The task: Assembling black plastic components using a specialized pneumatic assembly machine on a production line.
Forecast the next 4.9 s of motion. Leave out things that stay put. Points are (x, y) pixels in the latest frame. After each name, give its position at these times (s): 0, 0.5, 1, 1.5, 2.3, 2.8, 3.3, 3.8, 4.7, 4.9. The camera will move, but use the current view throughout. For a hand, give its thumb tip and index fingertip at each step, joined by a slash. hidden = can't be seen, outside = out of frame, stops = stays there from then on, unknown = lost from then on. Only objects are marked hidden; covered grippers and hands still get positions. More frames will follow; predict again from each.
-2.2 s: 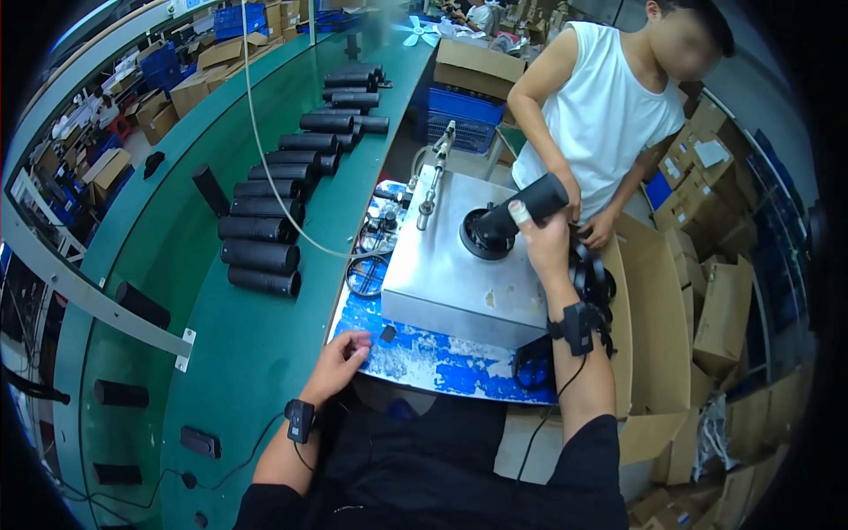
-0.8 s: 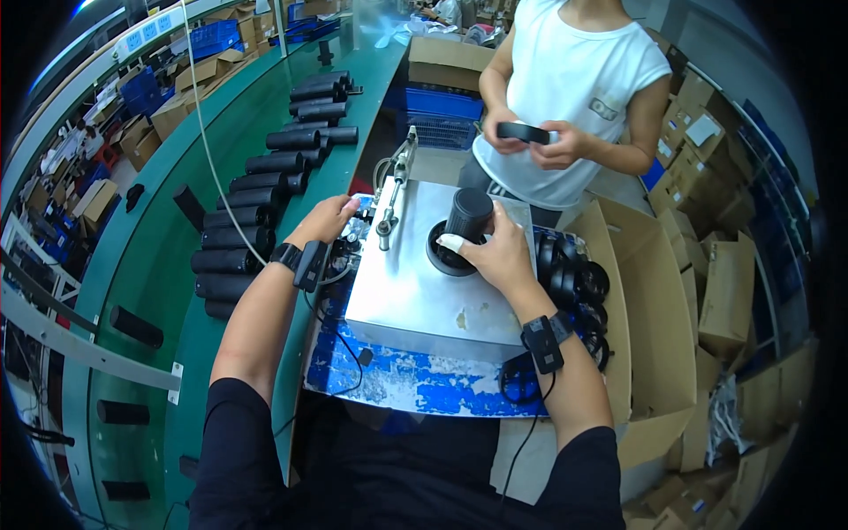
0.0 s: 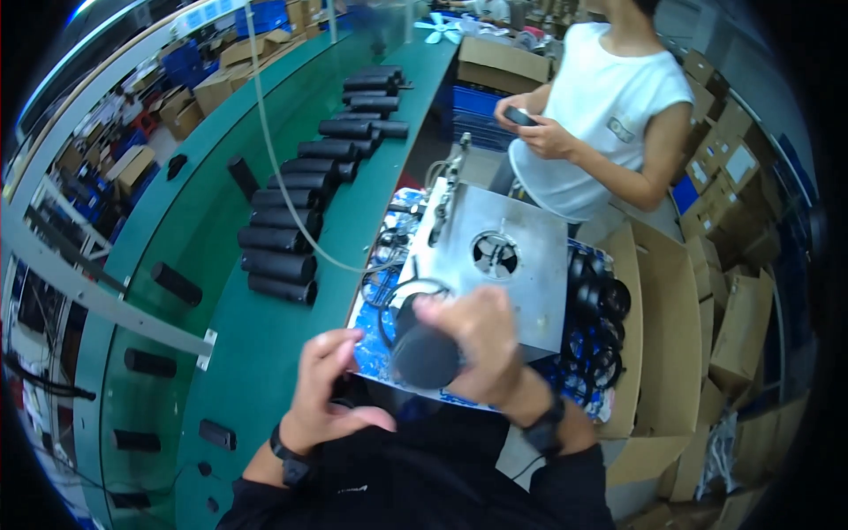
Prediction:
black perforated tube: (424, 344) (324, 361) (198, 192) (206, 187) (218, 180) stops
black plastic ring base: (416, 307) (327, 314) (210, 204) (217, 201) (228, 196) stops
black perforated tube: (244, 179) (244, 179) (244, 179) (244, 179) (217, 220) (372, 381) (494, 415) (508, 426) (503, 420) (549, 356)
black perforated tube: (176, 284) (176, 284) (176, 284) (176, 284) (176, 284) (176, 284) (178, 242) (197, 252) (277, 308) (277, 308)
left hand: (383, 383)/(362, 348) (339, 397)/(326, 383) (209, 195)/(188, 177) (257, 157)/(250, 128) (209, 221)/(172, 199) (380, 399)/(352, 362) (203, 243)/(188, 222) (201, 243)/(180, 233) (271, 339)/(252, 327) (305, 368)/(296, 352)
right hand: (412, 358)/(426, 313) (398, 386)/(400, 372) (405, 373)/(403, 366) (408, 374)/(407, 368) (401, 374)/(401, 364) (376, 408)/(372, 368) (483, 437)/(481, 403) (491, 441)/(498, 420) (494, 431)/(500, 408) (534, 374)/(544, 336)

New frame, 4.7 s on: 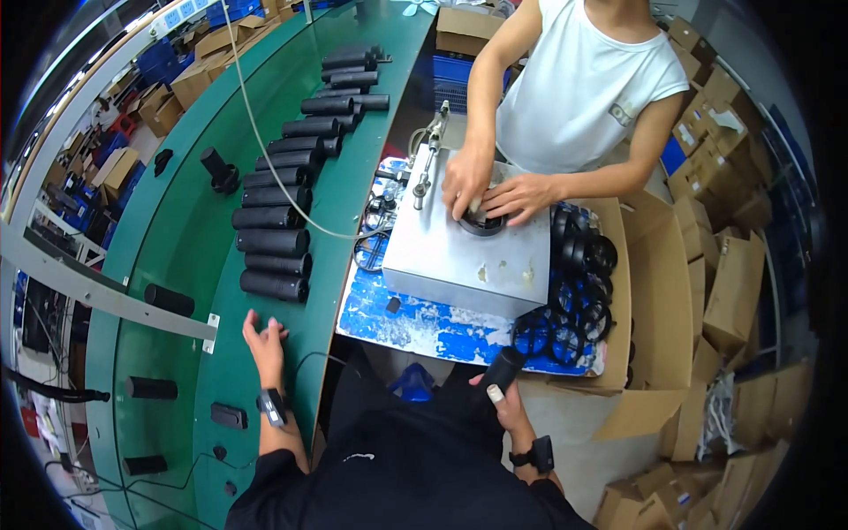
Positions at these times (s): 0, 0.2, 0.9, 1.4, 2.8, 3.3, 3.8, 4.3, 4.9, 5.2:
black perforated tube: (498, 376) (534, 310) (515, 219) (508, 215) (488, 190) (493, 188) (487, 191) (485, 194) (491, 195) (493, 193)
left hand: (270, 318)/(250, 310) (305, 342)/(295, 328) (335, 345)/(337, 340) (337, 346)/(338, 341) (342, 349)/(345, 344) (343, 348)/(345, 344) (339, 350)/(343, 345) (362, 222)/(367, 214) (389, 173)/(382, 171) (362, 220)/(361, 199)
right hand: (489, 386)/(493, 364) (519, 325)/(526, 289) (507, 221)/(507, 194) (500, 214)/(508, 198) (468, 187)/(501, 158) (475, 185)/(497, 165) (472, 201)/(482, 166) (474, 201)/(497, 166) (476, 209)/(498, 192) (476, 201)/(502, 183)

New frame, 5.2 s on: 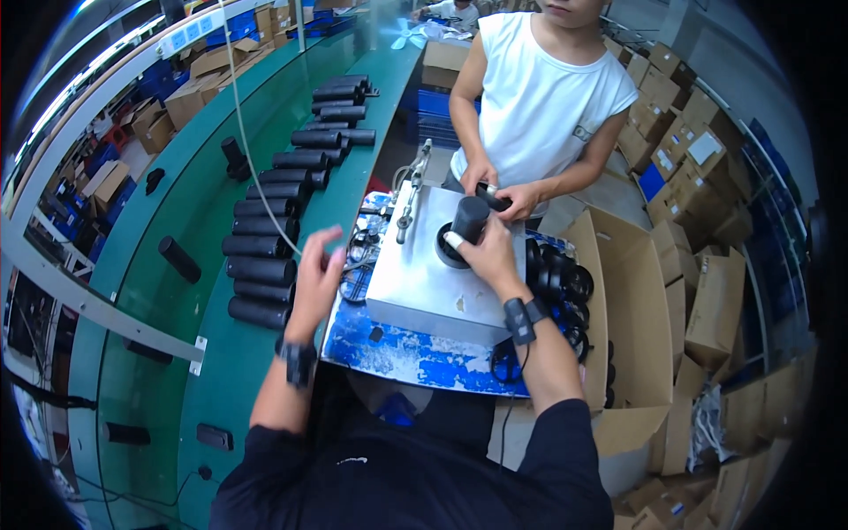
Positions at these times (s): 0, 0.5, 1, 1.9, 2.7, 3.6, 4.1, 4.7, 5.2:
black perforated tube: (466, 225) (345, 371) (264, 320) (203, 193) stops
black plastic ring base: (456, 248) (341, 321) (268, 288) (212, 207) stops
black perforated tube: (180, 258) (180, 258) (180, 258) (180, 258) (380, 386) (480, 220) (460, 221) stops
left hand: (341, 253)/(341, 233) (339, 392)/(319, 371) (278, 338)/(252, 318) (195, 227)/(176, 217) (397, 389)/(366, 357) (318, 355)/(319, 352) (319, 359)/(320, 355) stops
right hand: (450, 234)/(474, 216) (343, 364)/(330, 360) (342, 367)/(337, 355) (361, 371)/(357, 360) (371, 403)/(386, 362) (467, 217)/(487, 205) (440, 231)/(478, 213) (445, 204)/(471, 177) (451, 213)/(466, 198)

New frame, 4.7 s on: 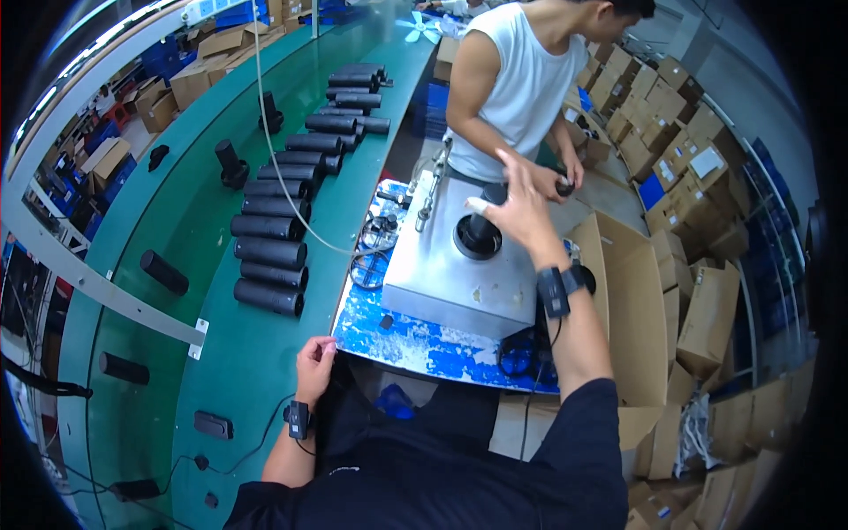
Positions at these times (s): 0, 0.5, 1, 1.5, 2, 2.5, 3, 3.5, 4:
black perforated tube: (486, 212) (481, 214) (489, 219) (483, 218) (622, 164) (376, 362) (182, 183) (215, 177) (215, 177)
black plastic ring base: (477, 238) (477, 238) (477, 238) (477, 238) (556, 155) (375, 312) (199, 191) (226, 189) (226, 189)
black perforated tube: (164, 272) (164, 272) (164, 272) (164, 272) (164, 272) (164, 272) (164, 272) (214, 283) (277, 295)
left hand: (333, 344)/(335, 341) (334, 343)/(336, 340) (365, 252)/(367, 249) (387, 188)/(376, 193) (331, 341)/(334, 321) (382, 401)/(390, 396) (198, 178)/(173, 164) (206, 205)/(185, 190) (280, 287)/(267, 254)
right hand: (473, 195)/(499, 171) (475, 205)/(490, 192) (471, 232)/(499, 210) (469, 235)/(488, 215) (622, 160)/(604, 138) (381, 358)/(381, 358) (378, 350)/(375, 338) (385, 356)/(380, 344) (363, 344)/(368, 309)

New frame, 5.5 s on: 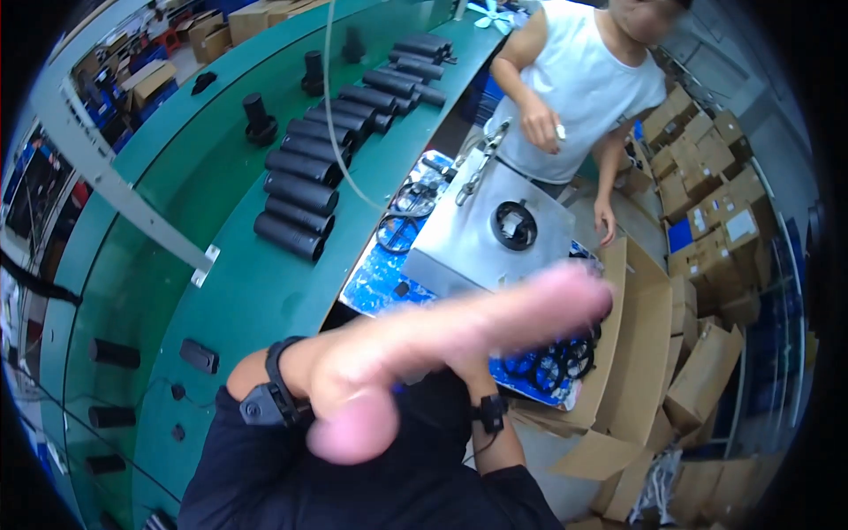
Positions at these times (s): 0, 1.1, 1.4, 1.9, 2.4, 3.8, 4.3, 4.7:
left hand: (318, 430)/(548, 273) (281, 279)/(305, 291) (281, 277)/(304, 289) (345, 256)/(364, 271) (432, 159)/(425, 160) (430, 171)/(427, 164) (431, 173)/(430, 164) (429, 167)/(425, 145)
right hand: (423, 335)/(453, 305) (508, 209)/(537, 200) (509, 218)/(530, 198) (508, 221)/(532, 205) (504, 227)/(525, 209) (506, 223)/(524, 206) stops

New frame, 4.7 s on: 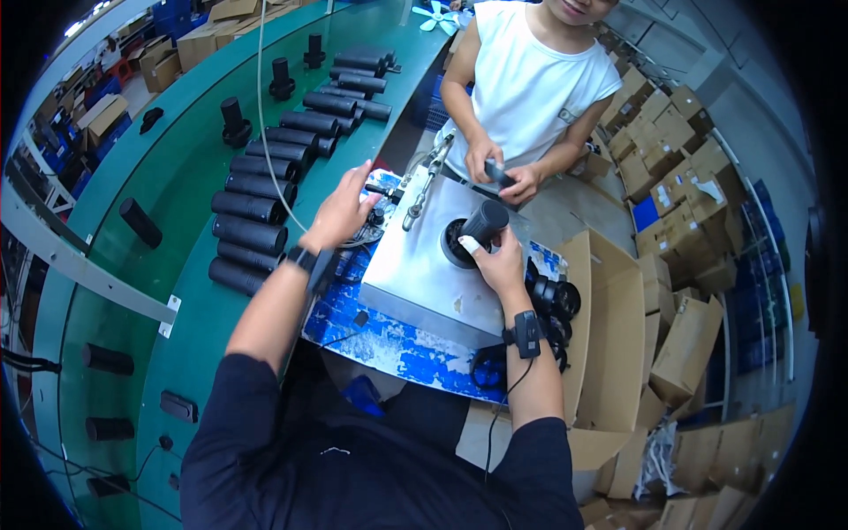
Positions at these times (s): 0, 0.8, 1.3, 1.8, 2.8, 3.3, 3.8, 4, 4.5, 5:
black perforated tube: (481, 227) (432, 372) (415, 386) (343, 384) (197, 158) stops
black plastic ring base: (462, 245) (384, 341) (371, 348) (338, 327) (203, 175) stops
black perforated tube: (140, 223) (140, 223) (140, 223) (140, 223) (140, 223) (124, 230) (356, 357) (397, 363) (497, 226) (480, 224)
left hand: (375, 193)/(370, 169) (371, 378)/(361, 326) (354, 378)/(345, 334) (350, 406)/(351, 396) (199, 159)/(183, 140) (166, 206)/(150, 188) (357, 342)/(351, 295) (370, 359)/(362, 323) (295, 328)/(298, 319) (293, 333)/(296, 326)
right hand: (465, 241)/(484, 221) (401, 400)/(460, 327) (381, 407)/(440, 354) (361, 387)/(362, 380) (370, 362)/(363, 355) (363, 355)/(357, 349) (345, 352)/(361, 309) (381, 361)/(399, 326) (483, 229)/(504, 219) (458, 232)/(492, 222)

